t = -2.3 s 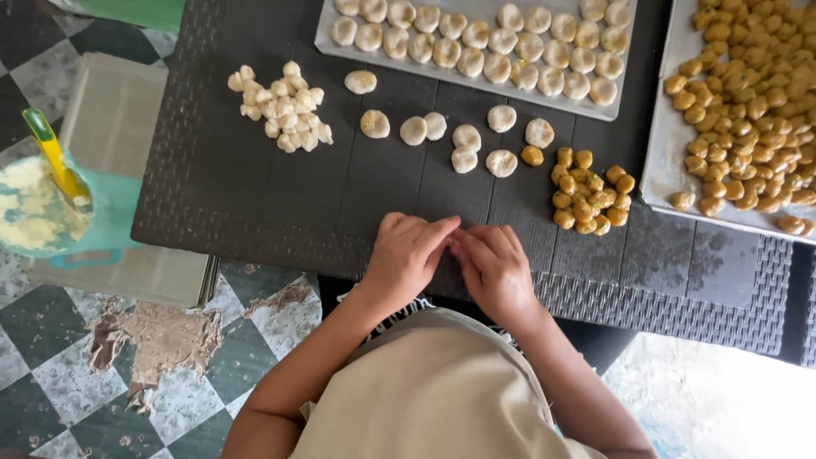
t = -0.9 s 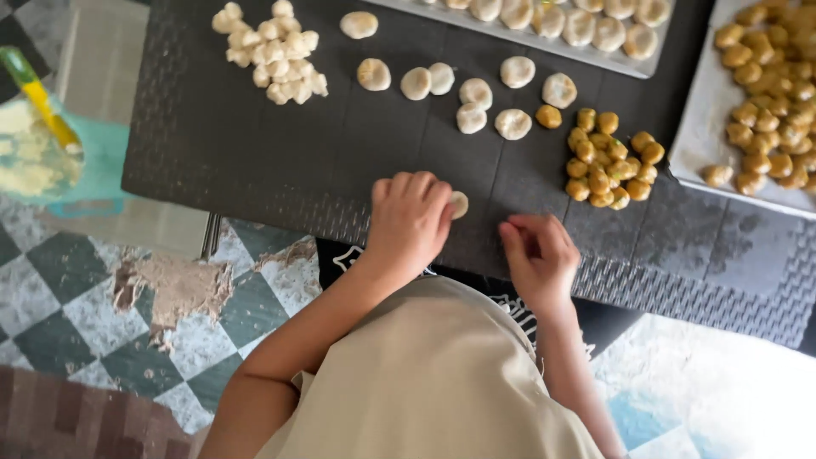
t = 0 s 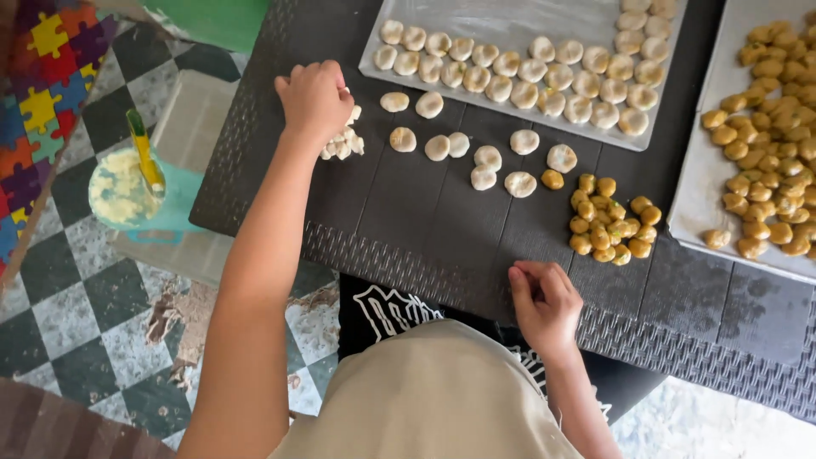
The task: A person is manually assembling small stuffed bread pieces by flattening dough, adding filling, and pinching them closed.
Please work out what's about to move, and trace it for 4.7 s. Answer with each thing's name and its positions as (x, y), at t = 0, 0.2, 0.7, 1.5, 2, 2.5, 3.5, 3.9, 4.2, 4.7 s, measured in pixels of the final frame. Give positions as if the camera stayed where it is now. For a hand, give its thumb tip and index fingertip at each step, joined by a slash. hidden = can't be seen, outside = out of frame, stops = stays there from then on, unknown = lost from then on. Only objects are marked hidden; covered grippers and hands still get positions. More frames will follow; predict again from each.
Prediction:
white dough piece: hidden (413, 134) (441, 183) (483, 254) (482, 256) (470, 281) (483, 258) (478, 266) stops
yellow filling ball: (552, 180) (552, 180) (552, 180) (551, 183) (479, 258) (471, 288) hidden hidden hidden hidden
left hand: (338, 92)/(339, 94) (418, 137)/(415, 127) (481, 277)/(487, 234) (476, 255)/(479, 240) (479, 248)/(478, 244) (462, 283)/(468, 266) (481, 265)/(478, 261) (465, 253)/(474, 255) (443, 247)/(457, 245) (417, 236)/(431, 234)
right hand: (518, 271)/(517, 271) (521, 266)/(526, 258) (474, 255)/(479, 247) (553, 193)/(556, 178) (490, 274)/(485, 262) (459, 302)/(474, 267) (489, 264)/(492, 244) (477, 257)/(489, 236) (474, 267)/(479, 238) (478, 276)/(478, 249)

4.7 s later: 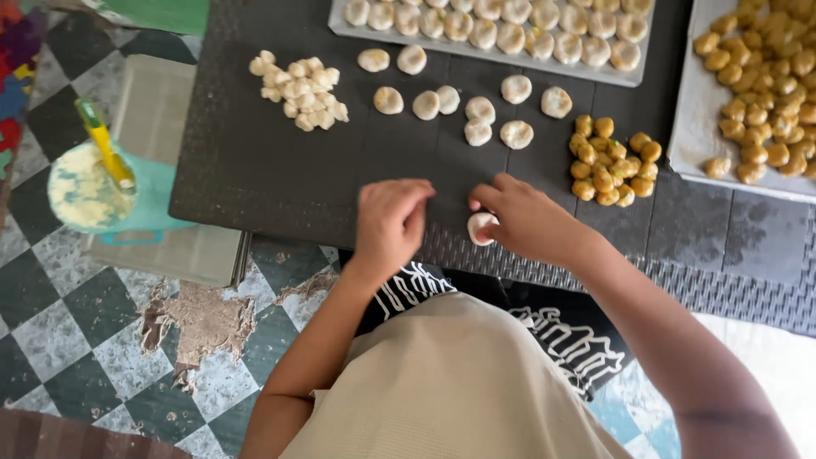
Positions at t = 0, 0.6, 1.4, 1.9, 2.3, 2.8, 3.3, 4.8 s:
white dough piece: (482, 228) (506, 101) stops
white dough piece: hidden hidden (476, 204) (475, 209) (475, 209) (478, 205) (473, 222) (476, 213)
left hand: (418, 199)/(433, 194) (345, 102)/(348, 103) (452, 207)/(465, 189) (477, 250)/(482, 202) (477, 250)/(484, 207) (470, 208)/(472, 203) (466, 219)/(473, 208) (464, 204)/(479, 195)
right hand: (483, 234)/(480, 206) (491, 157)/(502, 134) (477, 204)/(479, 187) (477, 237)/(484, 198) (605, 200)/(599, 185) (475, 223)/(478, 214) (473, 223)/(474, 208) (477, 206)/(486, 181)

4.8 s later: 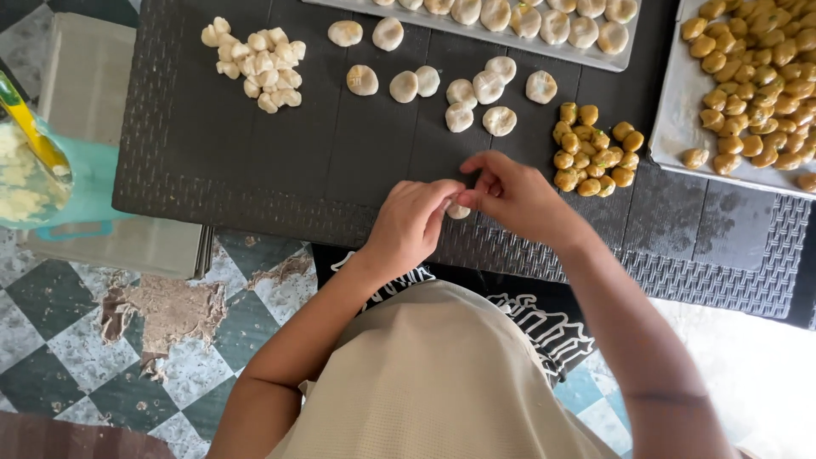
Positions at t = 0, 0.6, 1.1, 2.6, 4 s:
white dough piece: (458, 208) (458, 218) (461, 220) (506, 111) (506, 111)
yellow filling ball: hidden hidden hidden (584, 179) (558, 184)
left hand: (445, 201)/(461, 192) (437, 207)/(454, 200) (437, 210)/(440, 207) (483, 250)/(482, 196) (477, 206)/(476, 199)
right hand: (459, 202)/(468, 175) (458, 217)/(460, 192) (456, 222)/(463, 212) (479, 235)/(489, 200) (550, 197)/(589, 169)

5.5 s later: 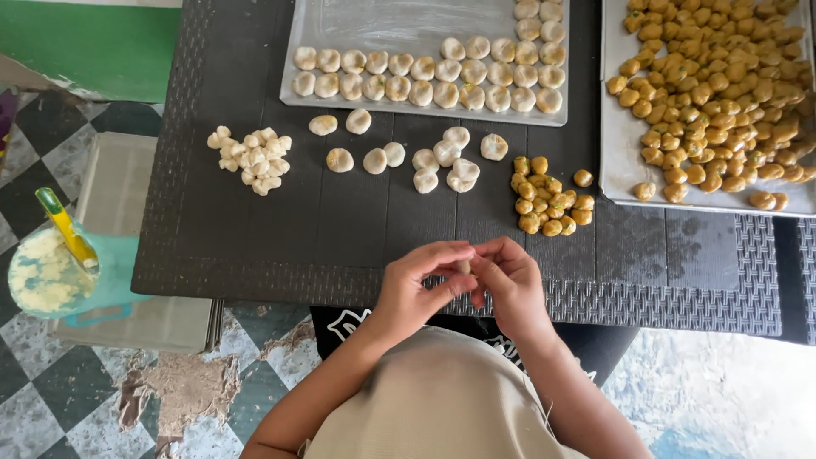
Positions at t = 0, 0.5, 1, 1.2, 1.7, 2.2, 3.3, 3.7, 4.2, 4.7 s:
white dough piece: (463, 265) (447, 261) (442, 264) (441, 268) (445, 269) (450, 273) (411, 136) stops
white dough piece: hidden hidden hidden hidden hidden hidden (268, 146) (431, 267) (434, 248) (428, 250)
left hand: (476, 282)/(474, 251) (440, 263)/(437, 263) (439, 270)/(438, 256) (412, 264)/(421, 248) (416, 265)/(430, 255) (438, 282)/(441, 270) (266, 143)/(263, 147) (420, 277)/(428, 273) (374, 239)/(383, 226) (436, 288)/(430, 247)
right hand: (472, 259)/(470, 257) (450, 261)/(444, 241) (440, 265)/(445, 238) (434, 270)/(444, 241) (438, 273)/(437, 243) (494, 271)/(500, 267) (475, 278)/(475, 280) (430, 292)/(439, 257) (433, 248)/(439, 237) (433, 275)/(432, 244)

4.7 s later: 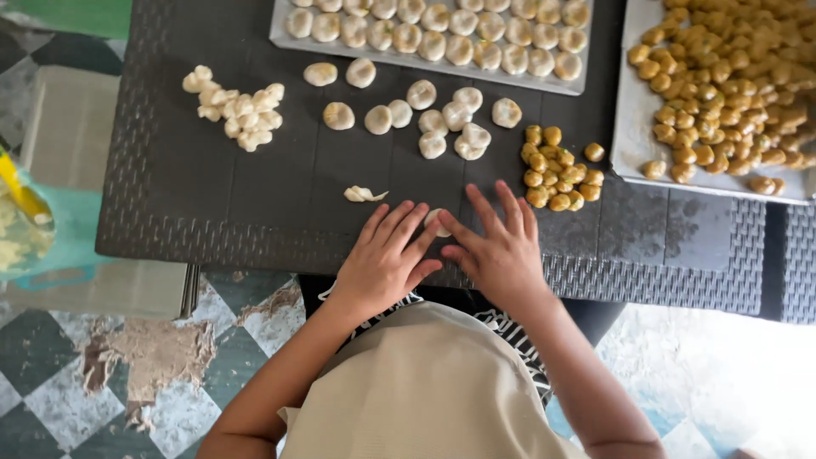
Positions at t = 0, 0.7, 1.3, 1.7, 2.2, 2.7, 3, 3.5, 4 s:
white dough piece: (437, 222) (441, 222) (442, 224) (447, 245) (474, 244) (453, 241) (449, 240) (443, 238) (443, 249)
yellow filling ball: (594, 152) (513, 189) (444, 221) hidden hidden hidden hidden hidden hidden
left hand: (444, 262)/(441, 219) (437, 224)/(433, 210) (439, 235)/(439, 224) (440, 242)/(447, 225) (475, 263)/(472, 246) (451, 245)/(451, 234) (441, 237)/(443, 233) (424, 230)/(452, 221) (428, 234)/(443, 227)
right hand: (441, 248)/(441, 215) (566, 167)/(562, 162) (445, 230)/(447, 203) (440, 256)/(450, 225) (468, 253)/(470, 239) (448, 251)/(448, 235) (458, 236)/(444, 216) (441, 233)/(441, 200) (440, 249)/(438, 216)

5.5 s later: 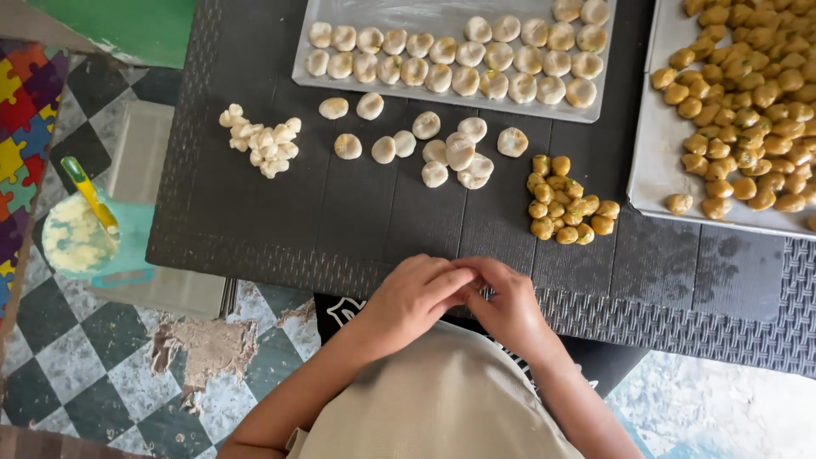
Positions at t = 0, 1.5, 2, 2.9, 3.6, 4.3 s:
white dough scrap: hidden (442, 281) (427, 252) stops
left hand: (460, 295)/(478, 277) (427, 280)/(425, 274) (369, 242)/(385, 221) (429, 280)/(425, 245) (426, 282)/(426, 251) (431, 252)/(428, 247)
right hand: (454, 288)/(455, 262) (452, 283)/(455, 276) (425, 260)/(438, 242) (510, 199)/(530, 162) (565, 216)/(567, 193) (438, 264)/(440, 246)

